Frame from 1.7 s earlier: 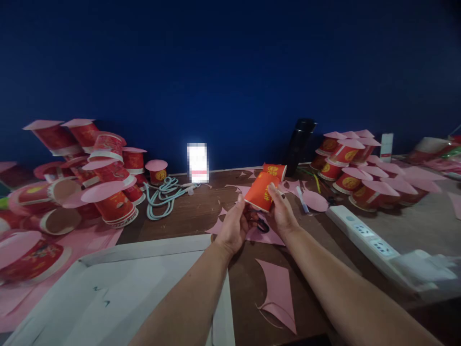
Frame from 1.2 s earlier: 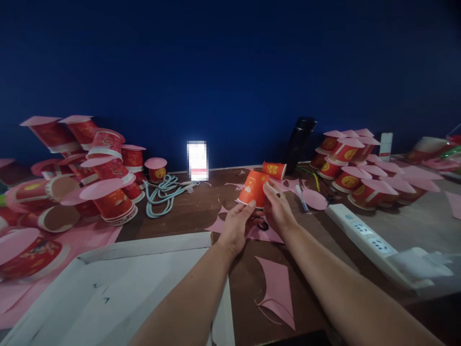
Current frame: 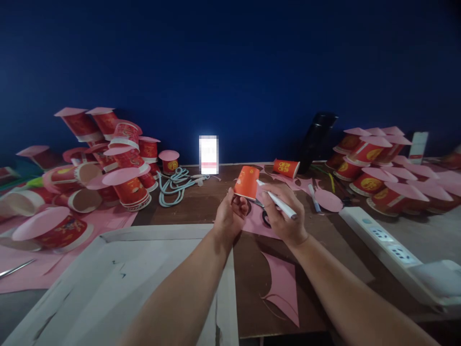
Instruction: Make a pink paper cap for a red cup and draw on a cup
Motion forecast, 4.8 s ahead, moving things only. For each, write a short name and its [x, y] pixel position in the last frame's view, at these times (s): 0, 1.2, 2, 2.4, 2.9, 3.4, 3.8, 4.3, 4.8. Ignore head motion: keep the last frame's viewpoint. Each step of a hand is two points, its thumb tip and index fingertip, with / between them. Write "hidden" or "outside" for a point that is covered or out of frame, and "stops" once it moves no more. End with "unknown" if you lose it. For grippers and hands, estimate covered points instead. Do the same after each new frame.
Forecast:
white marker pen: [282, 205] [274, 199] stops
left hand: [233, 187]/[237, 192] [243, 192]/[241, 194] [244, 191]/[242, 193] [245, 192]/[243, 194] [245, 192]/[245, 193] stops

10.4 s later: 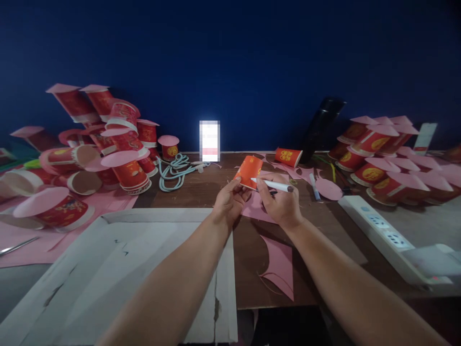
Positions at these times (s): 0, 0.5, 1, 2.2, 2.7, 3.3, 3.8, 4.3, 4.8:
red paper cup: [249, 172] [248, 171] [247, 171] [250, 170] [260, 173] [248, 170] stops
white marker pen: [273, 185] [273, 185] [274, 184] [286, 178] [284, 179] [282, 181] [274, 185] stops
left hand: [242, 177]/[241, 179] [240, 177]/[240, 179] [238, 176]/[238, 178] [239, 176]/[237, 178] [254, 177]/[256, 178] [250, 181]/[246, 183] stops
right hand: [260, 181]/[258, 180] [260, 181]/[258, 179] [260, 182]/[258, 180] [274, 168]/[273, 164] [268, 172]/[262, 171] [272, 178]/[265, 171] [261, 183]/[257, 178] stops

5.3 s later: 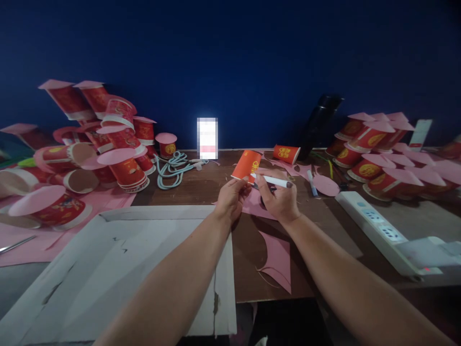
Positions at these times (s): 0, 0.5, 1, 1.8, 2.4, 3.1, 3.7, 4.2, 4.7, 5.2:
red paper cup: [246, 166] [247, 166] [246, 165] [244, 163] [246, 164] [260, 166] [255, 163] [248, 164] stops
white marker pen: [272, 180] [273, 180] [272, 180] [271, 181] [272, 177] [277, 175] [281, 173] [277, 176] [272, 178] [271, 178]
left hand: [250, 178]/[245, 180] [245, 177]/[244, 179] [244, 177]/[244, 178] [243, 176]/[244, 176] [243, 177]/[243, 177] [259, 183]/[263, 181] [249, 178]/[250, 178] [247, 178]/[246, 179] [253, 179]/[250, 180] [255, 180]/[254, 179]

